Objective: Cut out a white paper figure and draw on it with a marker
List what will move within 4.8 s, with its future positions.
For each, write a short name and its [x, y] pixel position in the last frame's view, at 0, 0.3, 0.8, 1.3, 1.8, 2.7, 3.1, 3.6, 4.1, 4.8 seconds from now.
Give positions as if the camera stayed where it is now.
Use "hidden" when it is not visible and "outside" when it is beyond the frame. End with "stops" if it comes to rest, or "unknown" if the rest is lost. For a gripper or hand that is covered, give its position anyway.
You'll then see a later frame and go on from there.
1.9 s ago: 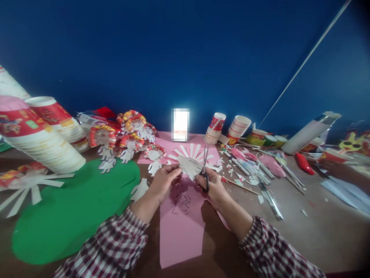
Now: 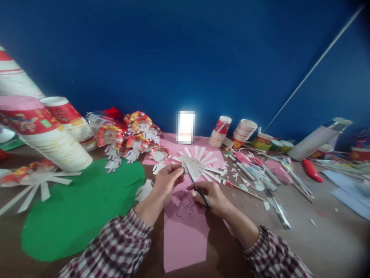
white paper piece with drawn outline: [193, 168] [193, 168] [194, 168] [193, 168] [191, 166] [186, 163] [193, 167] stops

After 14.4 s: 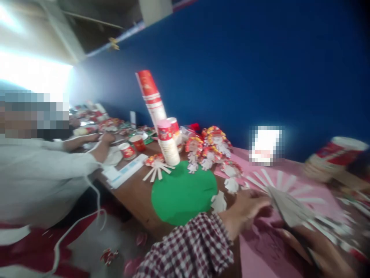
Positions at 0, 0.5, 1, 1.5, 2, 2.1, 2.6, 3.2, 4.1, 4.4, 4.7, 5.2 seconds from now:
black-handled scissors: [283, 223] [283, 224] [289, 222] [289, 222] [289, 222] [289, 222] [291, 223] [289, 222] [289, 223] [289, 222] [289, 221] [289, 218]

